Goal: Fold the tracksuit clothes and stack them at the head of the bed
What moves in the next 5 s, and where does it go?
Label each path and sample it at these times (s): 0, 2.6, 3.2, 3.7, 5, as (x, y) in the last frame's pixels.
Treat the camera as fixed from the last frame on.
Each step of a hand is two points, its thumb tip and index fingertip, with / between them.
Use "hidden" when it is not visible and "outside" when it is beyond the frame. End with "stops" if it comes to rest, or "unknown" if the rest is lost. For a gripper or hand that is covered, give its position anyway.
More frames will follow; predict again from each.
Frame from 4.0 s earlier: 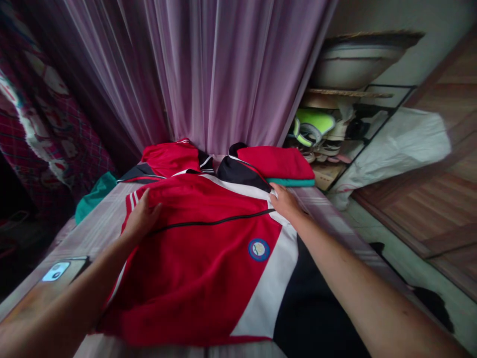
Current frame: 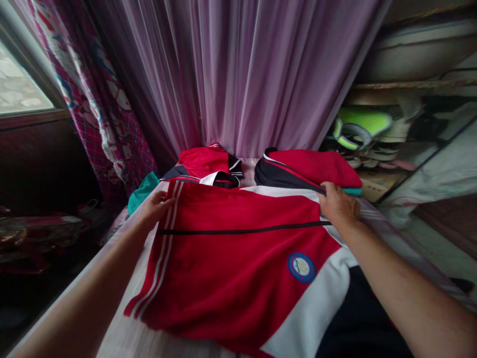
red, white and navy tracksuit jacket: (242, 254) (240, 250) (233, 263) (232, 271) (241, 251)
left hand: (178, 199)/(172, 200) (152, 282)/(156, 267) (165, 320)/(177, 301) (160, 332)/(170, 312) (198, 193)/(195, 183)

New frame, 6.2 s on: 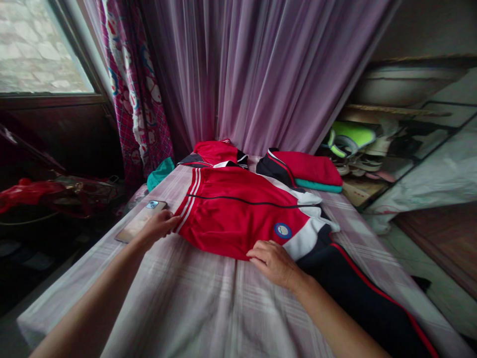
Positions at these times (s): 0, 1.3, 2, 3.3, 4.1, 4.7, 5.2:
red, white and navy tracksuit jacket: (238, 212) (242, 219) (240, 219) (243, 220) (247, 223) (254, 222) (251, 220)
left hand: (181, 216)/(174, 223) (211, 235)/(212, 223) (188, 203)/(187, 201) (185, 198)/(186, 195) (251, 167)/(246, 168) (260, 169)/(257, 168) (252, 178)/(254, 176)
right hand: (251, 258)/(245, 259) (296, 228)/(299, 219) (319, 211)/(322, 213) (294, 216)/(297, 209) stops

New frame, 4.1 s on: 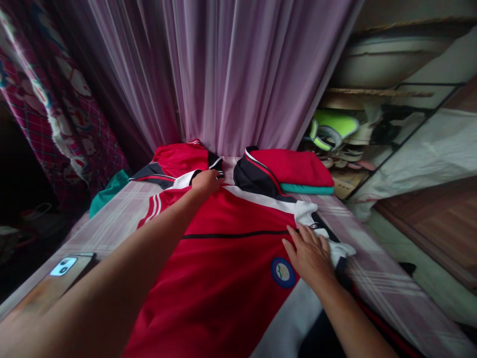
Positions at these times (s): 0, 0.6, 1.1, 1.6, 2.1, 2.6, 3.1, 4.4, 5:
red, white and navy tracksuit jacket: (227, 259) (237, 254) (232, 254) (233, 255) (230, 254) (219, 254) (222, 258) (215, 278) (215, 273)
left hand: (224, 178)/(220, 178) (238, 177)/(235, 175) (228, 193)/(231, 188) (205, 178)/(205, 176) (199, 255)/(205, 231) (189, 267)/(189, 239) (155, 271)/(159, 243) outside/(129, 340) outside/(120, 325)
right hand: (287, 239)/(286, 226) (285, 239)/(287, 224) (284, 238)/(286, 224) (285, 237)/(286, 224) (285, 237)/(287, 223) (271, 256)/(269, 231) (273, 307)/(268, 271) outside outside/(296, 336)

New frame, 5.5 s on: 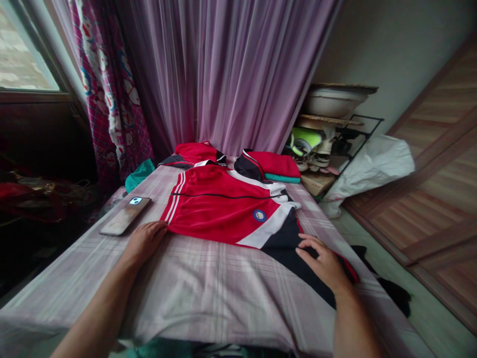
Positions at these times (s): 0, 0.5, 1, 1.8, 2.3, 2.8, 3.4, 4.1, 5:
red, white and navy tracksuit jacket: (224, 205) (224, 206) (225, 205) (224, 205) (228, 197) (228, 198) (232, 210) stops
left hand: (168, 229)/(169, 227) (167, 229)/(168, 226) (168, 230)/(169, 226) (168, 229)/(169, 226) (171, 199)/(169, 201) unknown
right hand: (299, 249)/(300, 249) (314, 265)/(308, 256) (314, 226)/(312, 221) (314, 247)/(314, 236) (335, 182)/(336, 175) (289, 197)/(293, 198) (305, 224)/(305, 224) (274, 230)/(275, 220) (275, 231)/(275, 220)

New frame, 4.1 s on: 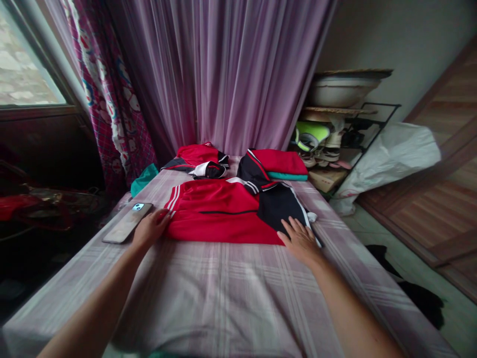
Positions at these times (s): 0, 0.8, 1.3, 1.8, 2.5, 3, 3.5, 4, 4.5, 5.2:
left hand: (170, 215)/(168, 212) (181, 213)/(184, 205) (192, 225)/(192, 212) (193, 225)/(193, 215) (251, 188)/(247, 192) (226, 171)/(224, 173) (184, 208)/(183, 202) (180, 219)/(181, 215) (207, 219)/(204, 209) (207, 220)/(205, 210)
right hand: (280, 233)/(281, 221) (280, 233)/(281, 222) (282, 232)/(281, 219) (267, 242)/(261, 229) (294, 224)/(288, 230) (295, 225)/(291, 229) (299, 237)/(291, 225) (309, 239)/(305, 236) (220, 220)/(218, 207) (276, 215)/(273, 205)

